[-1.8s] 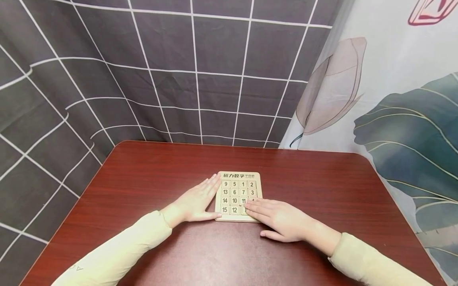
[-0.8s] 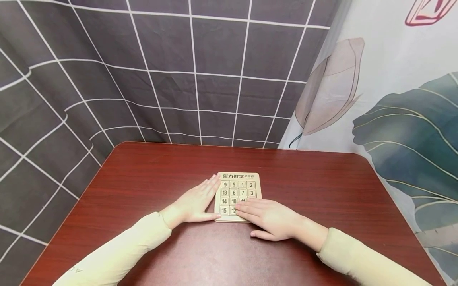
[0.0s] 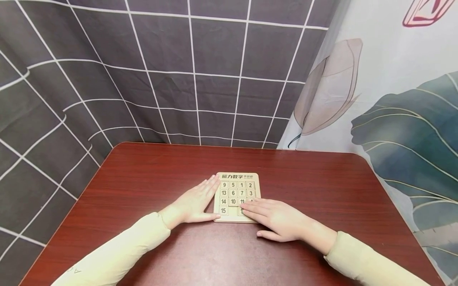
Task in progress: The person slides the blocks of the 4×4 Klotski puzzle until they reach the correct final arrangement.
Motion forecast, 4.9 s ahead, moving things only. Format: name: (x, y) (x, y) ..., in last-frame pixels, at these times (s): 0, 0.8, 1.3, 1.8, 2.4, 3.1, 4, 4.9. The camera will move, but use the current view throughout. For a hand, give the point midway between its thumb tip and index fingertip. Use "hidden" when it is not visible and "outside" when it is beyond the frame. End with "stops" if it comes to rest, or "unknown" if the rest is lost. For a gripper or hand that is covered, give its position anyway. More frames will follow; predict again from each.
wooden number tile 15: (223, 211) (227, 210) (233, 210) stops
right hand: (252, 224) (239, 223) (242, 220) (234, 213) (234, 218) (233, 208) (232, 195) (238, 198)

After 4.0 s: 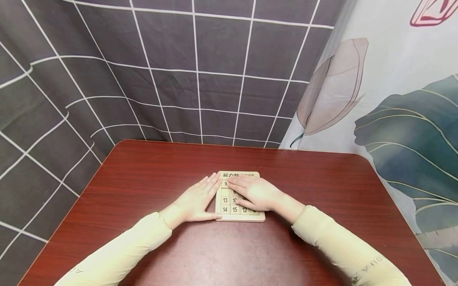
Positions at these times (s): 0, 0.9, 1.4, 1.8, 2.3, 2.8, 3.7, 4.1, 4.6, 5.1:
right hand: (234, 194) (239, 198) (237, 194) (234, 194) (251, 194) (244, 194) (261, 194) (257, 194) (253, 194) (261, 204)

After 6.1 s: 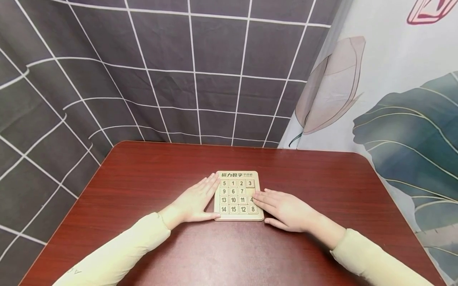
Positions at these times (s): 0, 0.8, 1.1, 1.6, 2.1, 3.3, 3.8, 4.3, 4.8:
wooden number tile 8: (253, 209) (253, 209) (253, 209) (253, 207) (252, 200) (252, 200) (252, 200) (252, 200) hidden
wooden number tile 15: (233, 209) (233, 209) (233, 209) (233, 209) (233, 209) (233, 209) (233, 209) (243, 209) hidden
right hand: (261, 211) (259, 205) (261, 217) (262, 222) (259, 216) (258, 221) (245, 222) (252, 222) (236, 221)

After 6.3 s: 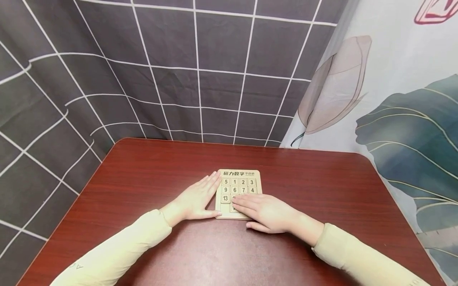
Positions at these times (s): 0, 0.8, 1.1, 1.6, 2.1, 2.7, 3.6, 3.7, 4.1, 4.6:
right hand: (243, 216) (237, 221) (237, 220) (234, 202) (235, 210) (233, 192) (242, 194) (242, 194) (235, 194) (241, 189)

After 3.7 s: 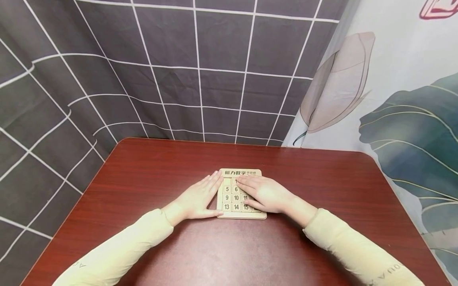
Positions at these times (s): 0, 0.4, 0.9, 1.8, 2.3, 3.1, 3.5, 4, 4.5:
right hand: (243, 194) (236, 193) (243, 188) (241, 191) (259, 190) (253, 191) (259, 196) stops

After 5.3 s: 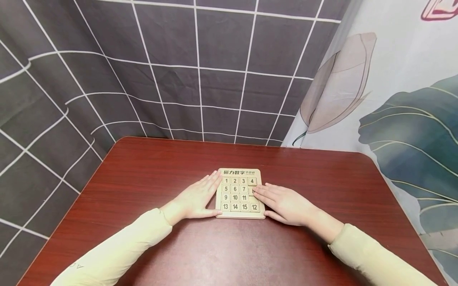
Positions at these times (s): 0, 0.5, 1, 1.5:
right hand: (261, 204) (262, 212) (263, 215) (262, 210)

